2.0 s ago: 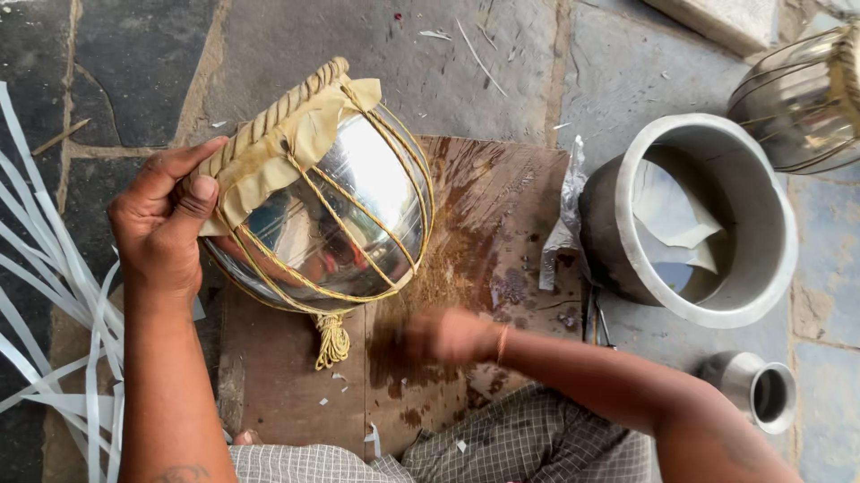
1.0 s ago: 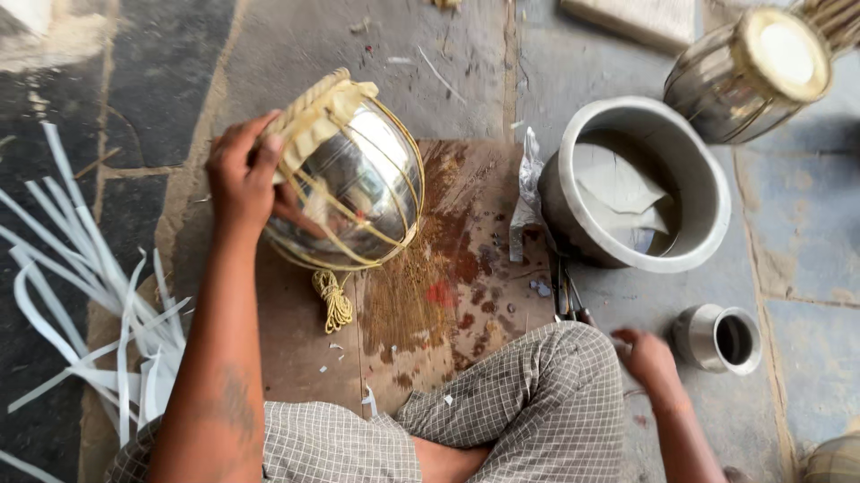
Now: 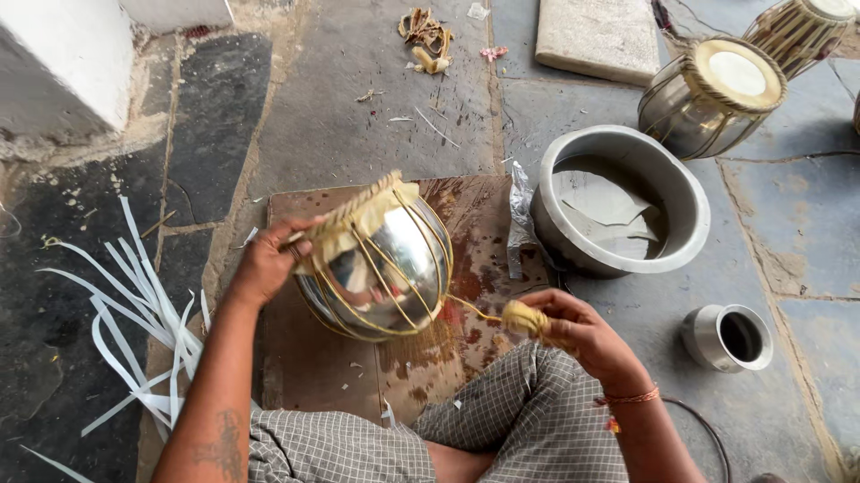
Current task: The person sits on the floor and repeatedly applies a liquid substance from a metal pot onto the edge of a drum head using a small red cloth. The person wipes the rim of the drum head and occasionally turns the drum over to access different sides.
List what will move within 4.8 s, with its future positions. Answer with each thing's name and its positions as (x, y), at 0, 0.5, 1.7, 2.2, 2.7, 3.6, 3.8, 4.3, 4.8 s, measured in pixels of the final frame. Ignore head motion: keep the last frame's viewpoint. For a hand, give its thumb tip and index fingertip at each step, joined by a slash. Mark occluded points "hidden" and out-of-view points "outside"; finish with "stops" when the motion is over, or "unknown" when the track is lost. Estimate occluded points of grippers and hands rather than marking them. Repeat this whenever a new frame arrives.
steel drum with hide head: (372, 260) (403, 277) (366, 292) (367, 274) (367, 274) (388, 282) (394, 287) (383, 298) (387, 291)
small red cloth: hidden (627, 438) (627, 438) (627, 438) (707, 337) hidden hidden (451, 305) hidden
yellow cord bundle: (529, 322) (459, 353) (421, 390) stops
left hand: (313, 243)/(320, 223) (402, 295)/(421, 296) (310, 288)/(299, 258) (263, 291)/(260, 286) unknown
right hand: (535, 330)/(510, 306) (447, 349)/(449, 336) (482, 394)/(473, 380) (637, 402)/(638, 396) (681, 344)/(679, 327) (619, 203)/(613, 199) (619, 202)/(614, 194) (466, 299)/(462, 282) (377, 372)/(376, 367)

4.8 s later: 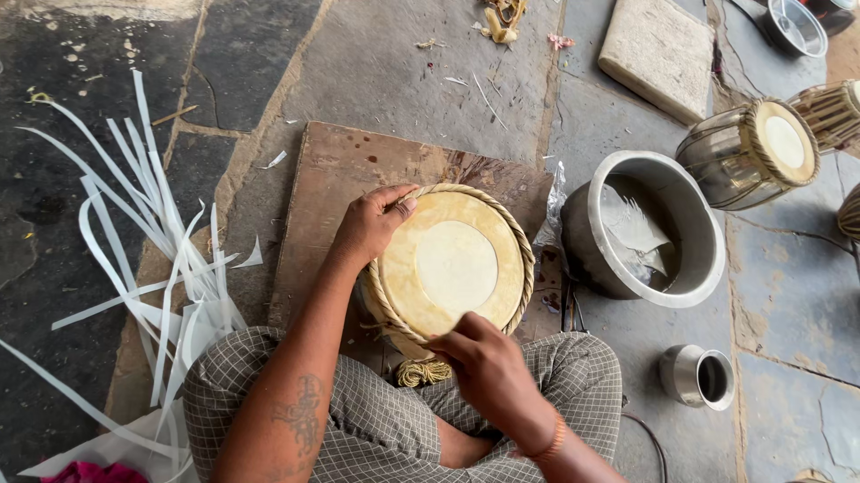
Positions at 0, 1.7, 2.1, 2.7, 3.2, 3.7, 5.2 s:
steel drum with hide head: (447, 268) (463, 257) (461, 263) (458, 271) (450, 279) (452, 279) (454, 267)
left hand: (415, 205)/(414, 189) (438, 211)/(432, 177) unknown
right hand: (434, 351)/(432, 345) (619, 257)/(618, 256) (621, 241)/(617, 239) (546, 249)/(549, 235) (486, 208)/(489, 204) (415, 207)/(420, 202) (533, 255)/(540, 248)

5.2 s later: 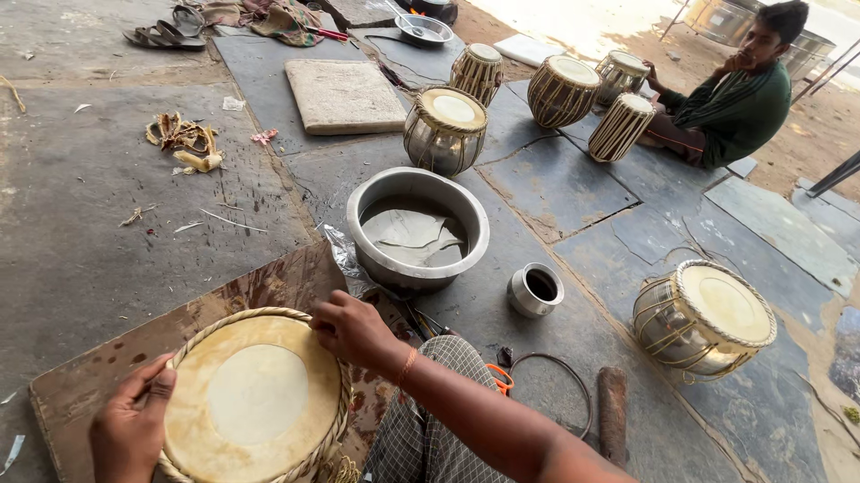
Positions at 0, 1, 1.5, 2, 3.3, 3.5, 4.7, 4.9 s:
steel drum with hide head: (255, 398) (270, 414) (277, 429) (273, 417) (271, 434) (275, 429) (276, 404) (272, 407)
left hand: (168, 371)/(164, 358) (230, 392)/(186, 350) (241, 399)/(200, 350) (232, 401)/(196, 355) (183, 383)/(175, 355) (75, 411)/(145, 355) (205, 387)/(200, 347) (202, 389)/(197, 348)
right hand: (319, 331)/(321, 321) (355, 348)/(344, 346) (211, 350)/(201, 353) (415, 256)/(413, 254) (183, 382)/(179, 378) (163, 436)/(154, 434) outside outside

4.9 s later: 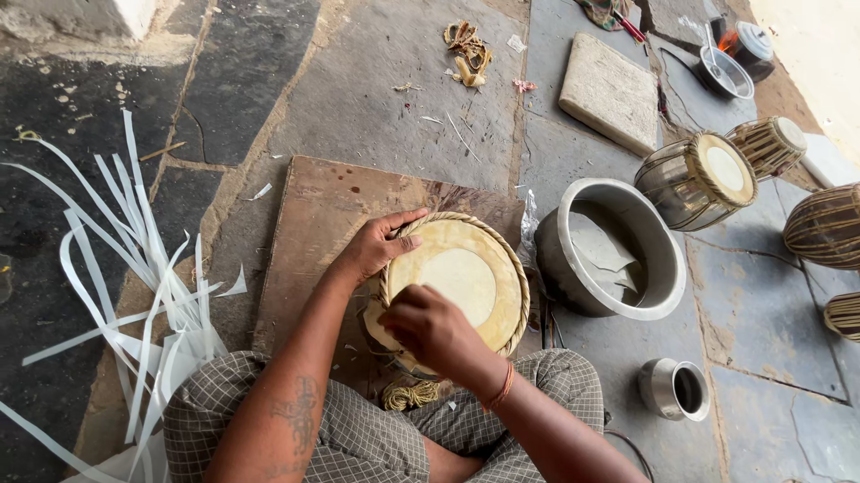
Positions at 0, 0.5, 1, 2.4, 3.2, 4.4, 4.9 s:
small red cloth: hidden hidden (507, 352) (556, 234) (589, 256) hidden hidden
left hand: (421, 241)/(428, 211) (420, 247)/(414, 211) (433, 255)/(416, 207) (439, 249)/(416, 207) (438, 249)/(414, 210) (433, 254)/(412, 220) (436, 254)/(417, 218)
right hand: (388, 333)/(388, 324) (426, 370)/(422, 359) (499, 362)/(498, 357) (557, 237)/(556, 231) (588, 252)/(585, 246) (416, 217)/(413, 210) (433, 221)/(428, 214)

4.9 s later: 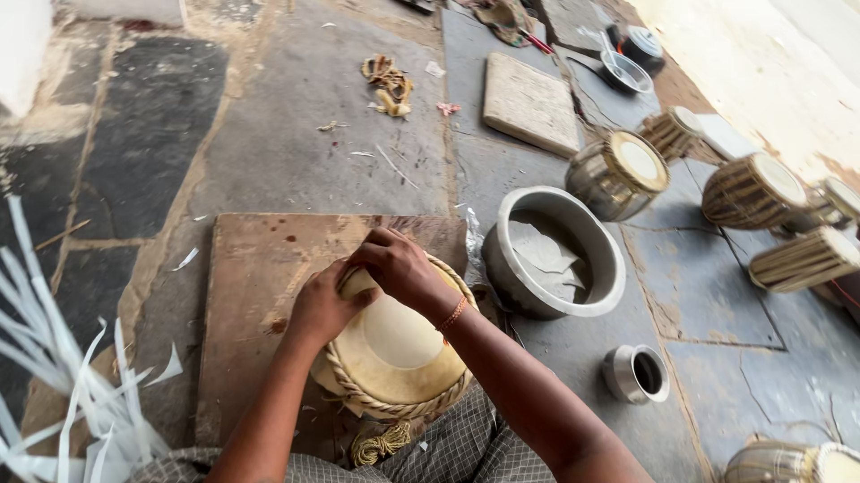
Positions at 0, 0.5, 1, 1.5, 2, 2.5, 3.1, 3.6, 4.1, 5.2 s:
small red cloth: hidden hidden hidden (482, 353) (467, 296) (476, 316) (471, 353) (482, 320) (472, 306) (560, 257)
left hand: (378, 293)/(353, 259) (372, 286)/(350, 254) (370, 287)/(346, 255) (369, 288)/(345, 259) (359, 282)/(343, 252) (347, 294)/(315, 270) (345, 281)/(334, 268) (351, 271)/(348, 260) (323, 283)/(301, 268) (333, 268)/(332, 252)
right hand: (367, 263)/(360, 257) (461, 295)/(460, 288) (413, 243)/(403, 239) (488, 342)/(479, 334) (472, 300)/(461, 288) (481, 318)/(475, 305) (473, 350)/(468, 344) (486, 322)/(479, 312) (472, 307)/(469, 296) (558, 257)/(553, 252)

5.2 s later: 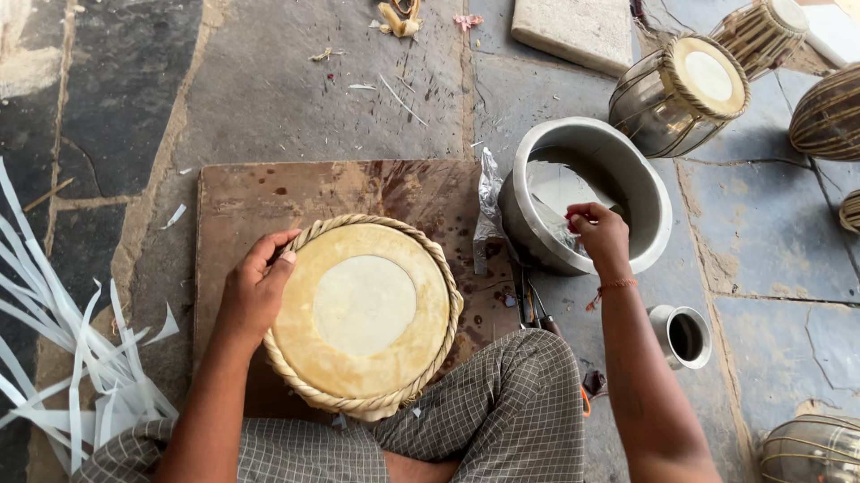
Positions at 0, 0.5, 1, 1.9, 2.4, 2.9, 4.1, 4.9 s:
steel drum with hide head: (363, 315) (358, 334) (351, 333) (350, 323) (358, 308) (352, 314) (360, 309) (357, 315)
small red cloth: (575, 220) (361, 234) (389, 250) (434, 275) (451, 264) (418, 275) (346, 411) (336, 204)
left hand: (293, 253)/(295, 234) (303, 263)/(300, 243) (298, 260)/(298, 243) (296, 255)/(295, 242) (285, 260)/(273, 245) (292, 251)/(291, 233) (292, 251)/(294, 232) (215, 232)/(291, 232)
right hand: (572, 220)/(567, 214) (365, 241)/(357, 228) (378, 228)/(369, 225) (431, 285)/(432, 275) (454, 271)/(449, 256) (412, 282)/(419, 279) (342, 439)/(333, 425) (326, 212)/(323, 200)

